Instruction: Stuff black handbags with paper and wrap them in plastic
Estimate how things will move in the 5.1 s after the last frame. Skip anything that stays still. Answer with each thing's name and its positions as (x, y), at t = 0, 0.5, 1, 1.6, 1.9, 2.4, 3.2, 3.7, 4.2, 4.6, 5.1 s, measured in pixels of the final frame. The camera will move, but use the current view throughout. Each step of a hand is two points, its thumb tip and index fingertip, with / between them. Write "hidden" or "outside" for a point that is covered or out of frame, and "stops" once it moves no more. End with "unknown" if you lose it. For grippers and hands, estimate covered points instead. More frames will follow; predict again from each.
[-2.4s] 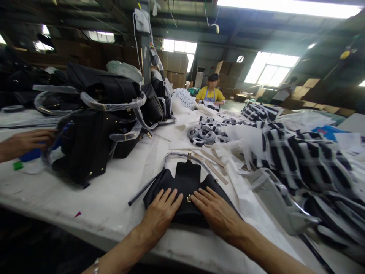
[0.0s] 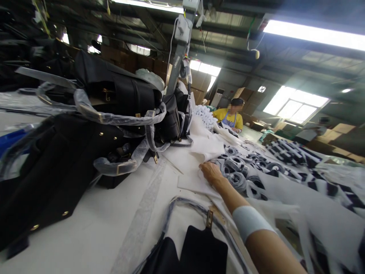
black handbag with gold clasp: (191, 265) (191, 265) outside outside stops
white tissue paper sheet: (200, 156) (244, 142) hidden outside outside outside outside outside outside outside outside
right hand: (203, 168)/(201, 169) (271, 130)/(267, 133) unknown

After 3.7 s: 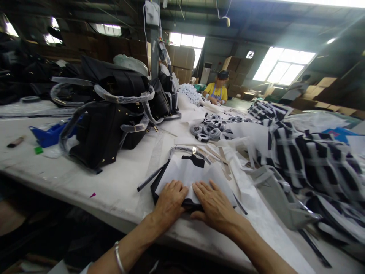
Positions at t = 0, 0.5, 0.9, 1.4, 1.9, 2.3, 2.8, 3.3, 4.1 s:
white tissue paper sheet: (195, 182) (194, 183) (195, 182) (194, 183) (195, 183) (195, 183) (194, 182) (190, 182) (188, 179)
left hand: (187, 204)/(187, 193) (188, 200)/(194, 190) (183, 207)/(194, 192) (183, 204)/(197, 196) (187, 209)/(197, 201) (191, 212)/(198, 200) (188, 214)/(198, 199) (180, 205)/(196, 195) (180, 203)/(194, 194)
right hand: (192, 215)/(191, 187) (199, 210)/(191, 188) (201, 208)/(191, 190) (203, 211)/(193, 194) (196, 219)/(193, 198) (195, 226)/(192, 199) (196, 227)/(191, 190) (198, 206)/(191, 191) (196, 213)/(191, 191)

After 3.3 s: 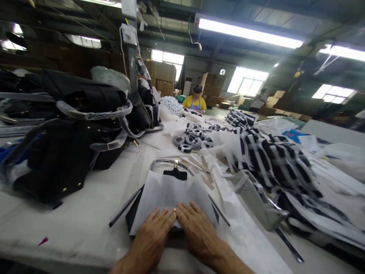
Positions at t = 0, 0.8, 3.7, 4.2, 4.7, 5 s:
white tissue paper sheet: (173, 199) (171, 196) (173, 205) (173, 205) (169, 208) (173, 208)
right hand: (181, 227)/(174, 210) (179, 236)/(174, 210) (204, 167)/(202, 168) (192, 162)/(191, 165) (170, 194)/(169, 194) (173, 190)/(171, 192)

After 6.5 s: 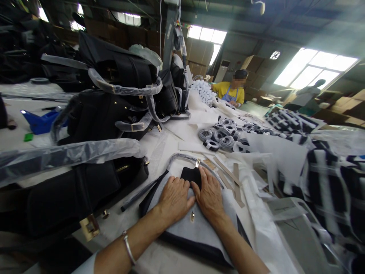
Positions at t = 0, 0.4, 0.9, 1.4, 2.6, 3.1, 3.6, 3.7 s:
black handbag with gold clasp: (192, 213) (192, 216) (188, 220) (188, 222) (186, 218) (190, 213) (185, 214) (186, 213)
white tissue paper sheet: (192, 215) (191, 220) (188, 228) stops
left hand: (193, 196)/(189, 188) (193, 198)/(188, 189) (183, 195)/(186, 193) (172, 187)/(182, 182) (191, 263)/(197, 243) (188, 250)/(197, 231) (185, 244)/(196, 236) (187, 245)/(196, 237)
right hand: (194, 181)/(199, 169) (198, 183)/(201, 172) (199, 204)/(191, 202) (196, 223)/(185, 217) (191, 223)/(190, 232) (192, 223)/(186, 222) (192, 224)/(190, 224) (192, 223)/(192, 223)

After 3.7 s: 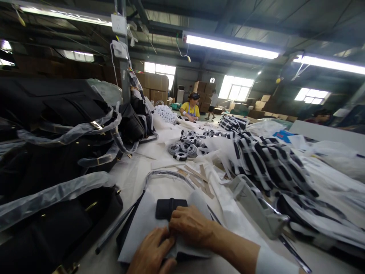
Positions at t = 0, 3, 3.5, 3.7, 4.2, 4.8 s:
black handbag with gold clasp: (168, 227) (177, 227) stops
white rectangular foam pad: hidden (166, 161) (176, 149) (127, 218) (193, 187) (166, 224)
right hand: (174, 232)/(173, 232) (170, 161)/(172, 161) (187, 149)/(188, 151) (148, 210)/(150, 207) (198, 184)/(201, 184) (176, 212)/(172, 213)

